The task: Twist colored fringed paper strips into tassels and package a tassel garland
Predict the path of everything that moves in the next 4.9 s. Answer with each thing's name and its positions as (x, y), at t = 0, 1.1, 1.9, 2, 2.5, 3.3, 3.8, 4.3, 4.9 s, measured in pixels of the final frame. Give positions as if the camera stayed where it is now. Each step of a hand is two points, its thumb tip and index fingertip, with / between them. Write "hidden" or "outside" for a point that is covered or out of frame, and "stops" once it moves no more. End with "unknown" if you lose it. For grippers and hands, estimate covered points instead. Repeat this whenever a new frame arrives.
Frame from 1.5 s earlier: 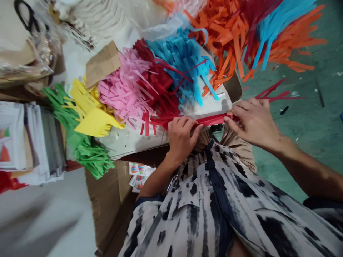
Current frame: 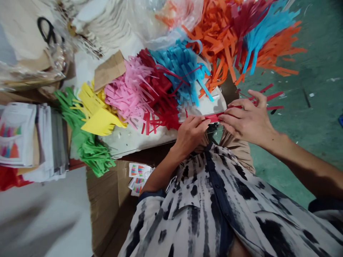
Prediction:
red fringed paper tassel: (213, 117) (208, 117) (210, 116) (209, 116) (208, 116) (209, 116) (208, 129) (199, 149) (183, 136)
left hand: (207, 126)/(211, 122) (198, 118)/(199, 115) (204, 118)/(207, 117) (203, 118)/(205, 117) (198, 118)/(195, 119) (199, 124)/(204, 120) (205, 138)/(207, 138) (209, 141)/(209, 139) (192, 116)/(189, 119)
right hand: (221, 123)/(218, 122) (218, 115)/(212, 113) (215, 121)/(213, 118) (213, 119)/(214, 118) (218, 114)/(221, 115) (218, 116)/(211, 117) (217, 133)/(205, 133) (212, 126)/(203, 122) (180, 110)/(187, 113)

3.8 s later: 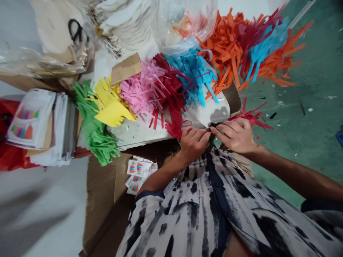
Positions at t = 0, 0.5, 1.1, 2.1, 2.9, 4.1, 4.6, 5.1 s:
red fringed paper tassel: (211, 127) (202, 143) (188, 127) (169, 121) (177, 126) (179, 140) (189, 135) (216, 125)
left hand: (209, 136)/(210, 136) (214, 131)/(213, 132) (202, 108)/(197, 113) (183, 107)/(181, 104) (191, 110)/(189, 112) (205, 119)/(202, 120) (211, 117)/(203, 110) (226, 118)/(220, 129)
right hand: (220, 131)/(208, 131) (217, 121)/(209, 118) (192, 102)/(197, 107) (180, 49)/(182, 50) (190, 108)/(193, 108) (200, 120)/(202, 119) (206, 116)/(209, 114) (225, 113)/(229, 115)

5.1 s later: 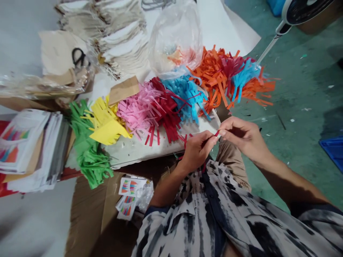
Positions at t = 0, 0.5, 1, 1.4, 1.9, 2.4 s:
red fringed paper tassel: (209, 146) (240, 53) (224, 65) (169, 80) hidden hidden
pink fringed paper sheet: hidden hidden hidden hidden (131, 119) (124, 114)
left hand: (218, 137)/(214, 146) (210, 124)/(211, 118) (197, 138)/(197, 141) (141, 131)/(143, 129) (123, 123)/(123, 110) (120, 127)/(122, 123)
right hand: (217, 134)/(221, 134) outside (222, 92)/(216, 86) (147, 163)/(135, 156) (140, 121)/(143, 125) (133, 116)/(134, 116)

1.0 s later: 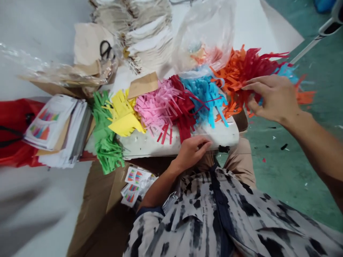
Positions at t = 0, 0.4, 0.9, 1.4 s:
red fringed paper tassel: (256, 69) (202, 85) hidden hidden
pink fringed paper sheet: hidden hidden (147, 114) (141, 109)
left hand: (212, 144)/(211, 147) (155, 128)/(157, 126) (139, 117)/(140, 105) (136, 121)/(138, 118)
right hand: (246, 99)/(240, 91) (161, 164)/(151, 155) (155, 118)/(157, 122) (150, 112)/(151, 112)

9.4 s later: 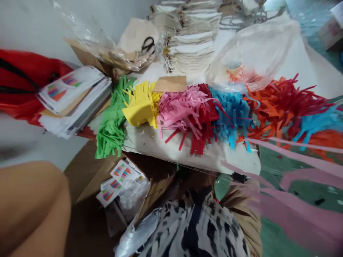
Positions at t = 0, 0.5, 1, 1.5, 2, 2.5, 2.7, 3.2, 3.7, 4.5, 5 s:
pink fringed paper sheet: hidden hidden (243, 184) (234, 167) (236, 161) (235, 162) (231, 160) (232, 159) (231, 158) (239, 161) (240, 160)

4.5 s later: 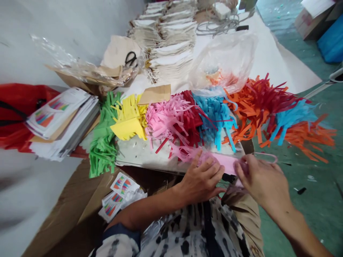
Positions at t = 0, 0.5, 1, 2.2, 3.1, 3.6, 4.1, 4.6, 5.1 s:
pink fringed paper sheet: (226, 164) (226, 163) (224, 165) (223, 172) (222, 170) (222, 170) (231, 173) (225, 175) (224, 174)
left hand: (226, 192)/(226, 169) (225, 190)/(227, 173) (163, 140)/(166, 142) (211, 174)/(211, 172) (208, 165)/(203, 161) (207, 174)/(216, 170) (227, 200)/(231, 181) (212, 182)/(217, 176) (216, 175)/(213, 174)
right hand: (238, 163)/(245, 165) (237, 190)/(225, 173) (235, 186)/(228, 174) (245, 182)/(237, 175) (237, 175)/(241, 176) (242, 187)/(227, 173) (241, 186)/(234, 173) (243, 188)/(232, 181) (241, 182)/(235, 177)

